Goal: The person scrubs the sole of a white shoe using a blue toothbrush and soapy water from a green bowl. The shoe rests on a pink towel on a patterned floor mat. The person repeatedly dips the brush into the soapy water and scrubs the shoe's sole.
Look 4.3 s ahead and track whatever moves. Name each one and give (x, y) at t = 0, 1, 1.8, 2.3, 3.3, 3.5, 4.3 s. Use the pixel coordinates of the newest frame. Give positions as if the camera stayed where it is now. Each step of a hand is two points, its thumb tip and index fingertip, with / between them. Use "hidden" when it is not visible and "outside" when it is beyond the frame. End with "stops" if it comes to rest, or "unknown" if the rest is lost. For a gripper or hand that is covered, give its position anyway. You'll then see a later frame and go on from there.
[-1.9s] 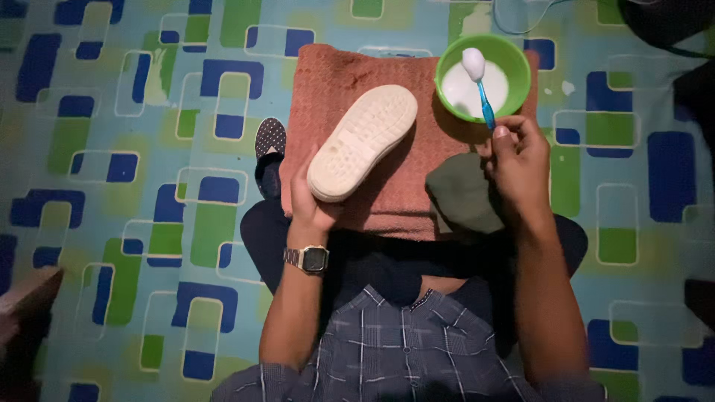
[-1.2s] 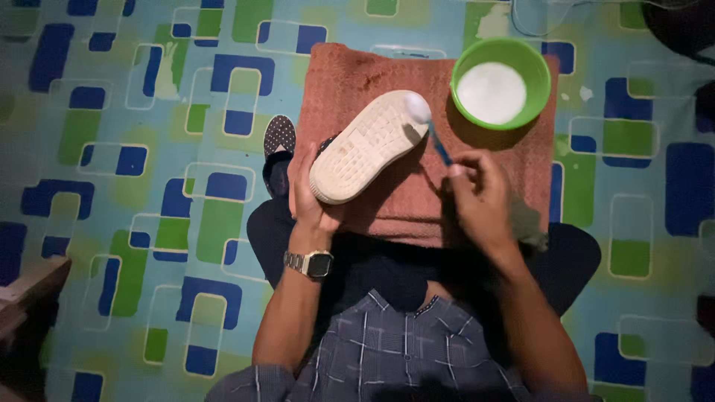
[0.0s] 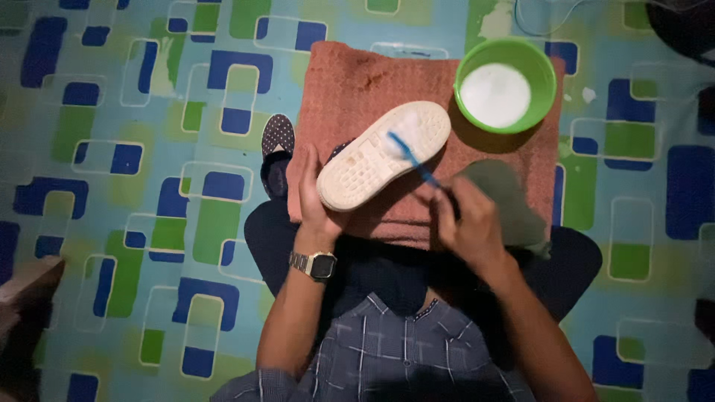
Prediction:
white-soled shoe: (382, 155) (380, 146) (385, 147) (387, 145) stops
blue toothbrush: (418, 166) (431, 129) (414, 145) (429, 127) (509, 93) (513, 101) (515, 105)
left hand: (311, 146)/(352, 142) (314, 136)/(355, 135) (317, 141)/(360, 137) (325, 137)/(365, 138) stops
right hand: (442, 187)/(441, 187) (449, 159)/(450, 149) (446, 168)/(445, 166) (452, 157)/(455, 156) (518, 114)/(535, 120) (530, 130)/(554, 125) (517, 184)/(545, 187)

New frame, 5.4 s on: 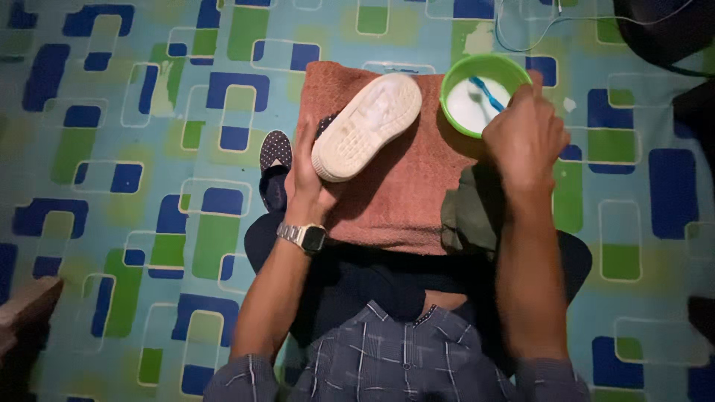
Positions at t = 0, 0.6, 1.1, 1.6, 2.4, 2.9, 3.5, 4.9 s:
white-soled shoe: (365, 127) (372, 129) (373, 147) (373, 156) (378, 152) stops
blue toothbrush: (490, 97) (488, 102) (502, 112) (493, 118) (454, 130) (427, 141) (418, 147) (426, 129)
left hand: (309, 126)/(328, 115) (323, 121)/(345, 110) (322, 144)/(342, 131) (330, 143)/(346, 138) (327, 143)/(362, 144) (328, 149)/(363, 149) (331, 149)/(365, 149) (353, 141)/(373, 148)
right hand: (510, 112)/(526, 91) (497, 127)/(505, 127) (515, 140)/(517, 133) (503, 139)/(507, 142) (481, 156)/(482, 157) (449, 169)/(449, 167) (442, 171)/(442, 167) (451, 151)/(454, 151)

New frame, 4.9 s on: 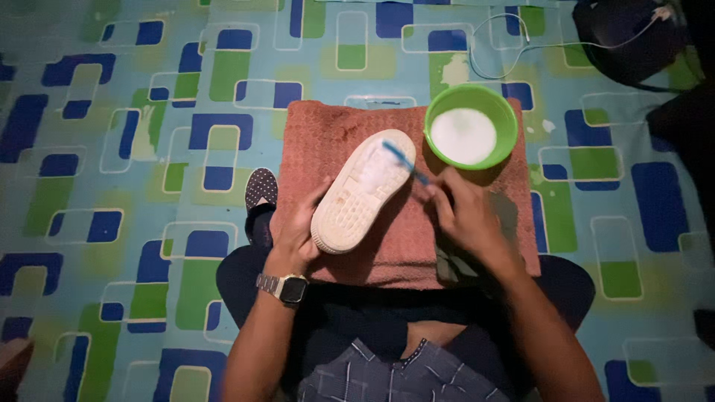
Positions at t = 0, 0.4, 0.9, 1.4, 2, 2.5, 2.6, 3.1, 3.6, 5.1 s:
blue toothbrush: (407, 164) (401, 179) (416, 158) (402, 173) (397, 179) (410, 162) (402, 171) (411, 165) (400, 178) (414, 159)
left hand: (332, 179)/(354, 185) (332, 182)/(353, 184) (330, 180)/(350, 180) (331, 181)/(353, 184) (330, 180)/(353, 185) (331, 180)/(354, 184) (330, 182)/(353, 186) (329, 181)/(351, 186) (330, 180)/(352, 185) (313, 174)/(345, 177)
right hand: (433, 185)/(436, 185) (427, 198)/(428, 192) (436, 182)/(438, 181) (424, 195)/(427, 193) (426, 198)/(430, 197) (430, 186)/(433, 184) (427, 192)/(430, 189) (426, 192)/(428, 191) (424, 195)/(433, 199) (432, 183)/(434, 184)

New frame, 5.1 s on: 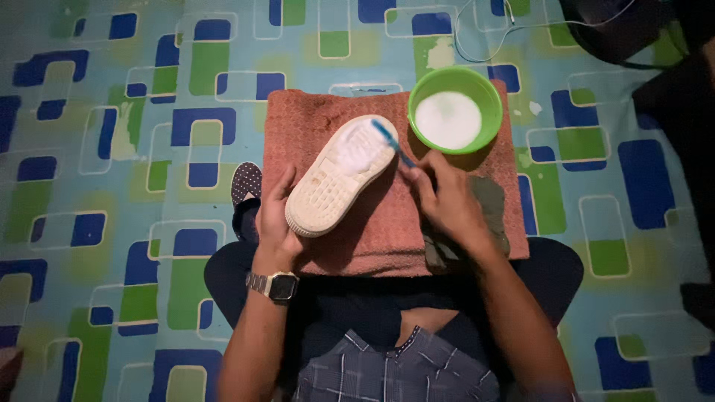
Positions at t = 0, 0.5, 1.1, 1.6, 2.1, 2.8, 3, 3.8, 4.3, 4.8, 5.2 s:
blue toothbrush: (397, 147) (387, 162) (383, 169) (397, 149) (386, 161) (389, 157) (402, 142) (398, 146) (404, 145) (392, 152) (400, 145)
left hand: (295, 167)/(328, 169) (276, 167)/(315, 162) (281, 175)/(323, 166) (281, 177)/(317, 170) (275, 178)/(312, 164) (274, 177)/(303, 163) (278, 178)/(302, 167) (274, 177)/(305, 163) (259, 179)/(317, 163) (291, 170)/(326, 162) (302, 175)/(327, 167)
right hand: (416, 171)/(418, 172) (407, 185)/(412, 184) (406, 186)/(411, 185) (416, 176)/(418, 173) (409, 181)/(412, 182) (407, 182)/(410, 181) (419, 168)/(421, 168) (415, 173)/(419, 176) (420, 171)/(422, 174) (408, 177)/(413, 177) (413, 174)/(416, 176)

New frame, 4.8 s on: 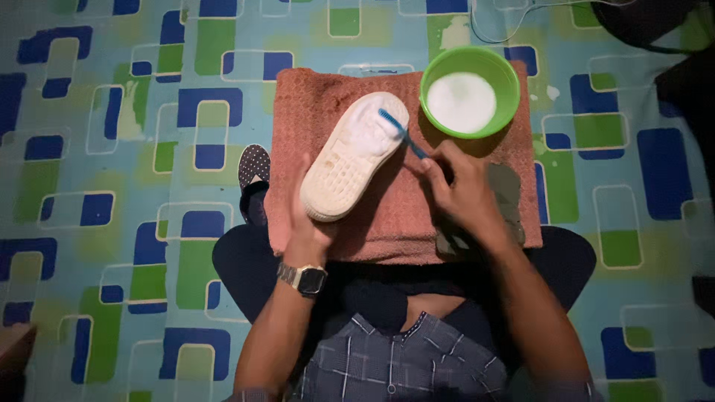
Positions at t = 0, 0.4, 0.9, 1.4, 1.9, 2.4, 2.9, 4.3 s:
blue toothbrush: (406, 136) (414, 129) (409, 129) (407, 133) (411, 127) (417, 127) (402, 148) (408, 131)
left hand: (302, 153)/(336, 146) (312, 158)/(337, 151) (320, 150)/(342, 148) (357, 225)/(323, 174) (343, 207)/(317, 137) (345, 202)/(317, 142) (345, 210)/(316, 144) (342, 206)/(309, 140)

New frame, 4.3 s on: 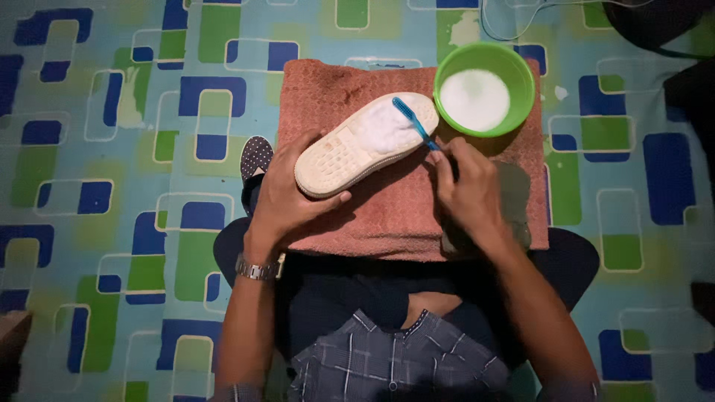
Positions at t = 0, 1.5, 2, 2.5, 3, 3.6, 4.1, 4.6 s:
blue toothbrush: (418, 126) (417, 152) (422, 140) (403, 146) (414, 137) (396, 138) (380, 151) (406, 137)
right hand: (433, 158)/(438, 160) (433, 183)/(437, 191) (437, 173)/(443, 185) (419, 184)/(422, 190) (426, 168)/(432, 175) (410, 176)/(412, 185) (405, 177)/(407, 188) (419, 175)/(417, 178)

